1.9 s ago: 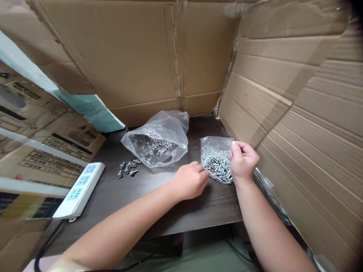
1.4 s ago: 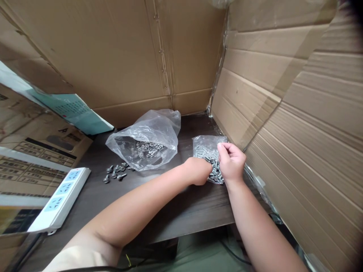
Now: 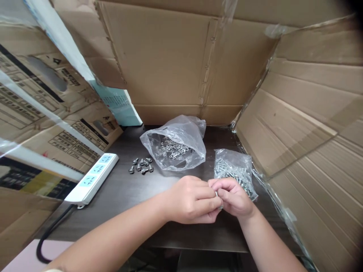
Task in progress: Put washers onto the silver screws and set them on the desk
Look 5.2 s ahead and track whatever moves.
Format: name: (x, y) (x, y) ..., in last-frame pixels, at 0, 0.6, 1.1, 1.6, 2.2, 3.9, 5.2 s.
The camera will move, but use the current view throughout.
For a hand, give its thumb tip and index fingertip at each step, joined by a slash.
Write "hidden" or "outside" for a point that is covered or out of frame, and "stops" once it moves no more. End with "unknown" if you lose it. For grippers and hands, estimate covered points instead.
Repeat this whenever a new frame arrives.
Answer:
silver screw: (217, 195) (170, 150) (156, 141) (163, 147) (166, 148) (165, 144) (191, 168)
small metal washer: hidden hidden hidden (170, 146) (169, 146) (163, 145) (189, 168)
left hand: (219, 210)/(218, 206) (169, 153)/(170, 151) (155, 144)/(157, 142) (161, 151)/(165, 148) (166, 151)/(168, 149) (164, 147)/(165, 142) (190, 169)/(191, 168)
right hand: (217, 190)/(212, 197) (177, 151)/(172, 156) (167, 155)/(166, 157) (171, 143)/(170, 149) (168, 148)/(168, 148) unknown

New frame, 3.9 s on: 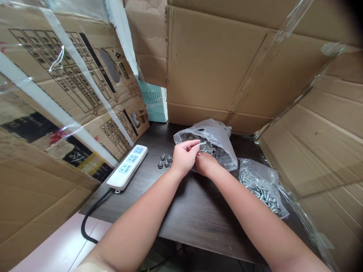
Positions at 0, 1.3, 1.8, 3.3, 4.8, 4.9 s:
silver screw: (202, 143) (229, 171) (230, 172) stops
small metal washer: (200, 144) (227, 170) (228, 172) hidden hidden hidden
left hand: (201, 146)/(201, 142) (228, 172)/(229, 171) (229, 173)/(232, 173) (226, 173)/(230, 172) (226, 175)/(232, 174) (226, 175)/(233, 175)

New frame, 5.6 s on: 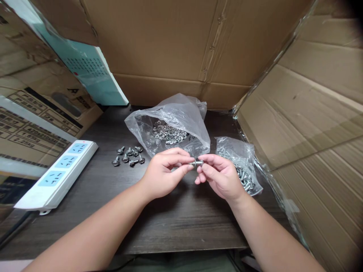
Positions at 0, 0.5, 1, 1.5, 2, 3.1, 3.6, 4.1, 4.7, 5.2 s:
right hand: (204, 166)/(199, 160) (204, 162)/(198, 167) (202, 166)/(201, 175) (201, 170)/(199, 170) (201, 167)/(199, 170) (201, 170)/(198, 163) (198, 171)/(197, 164) (200, 171)/(197, 164) (202, 169)/(198, 164) (198, 171)/(197, 162)

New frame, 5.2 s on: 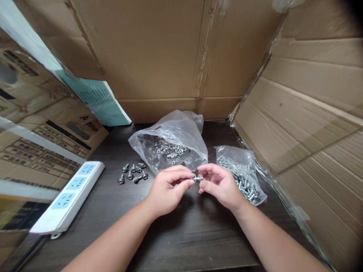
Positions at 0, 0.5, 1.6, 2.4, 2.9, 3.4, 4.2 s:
left hand: (194, 182)/(197, 180) (193, 183)/(197, 182) (198, 182)/(199, 181) (197, 183)/(193, 174) (199, 184)/(196, 176) (197, 182)/(194, 175) (197, 181)/(193, 174)
right hand: (199, 184)/(198, 174) (197, 178)/(199, 190) (198, 182)/(197, 180) (200, 189)/(195, 173) (199, 189)/(196, 172) (197, 181)/(196, 181) (200, 178)/(196, 173)

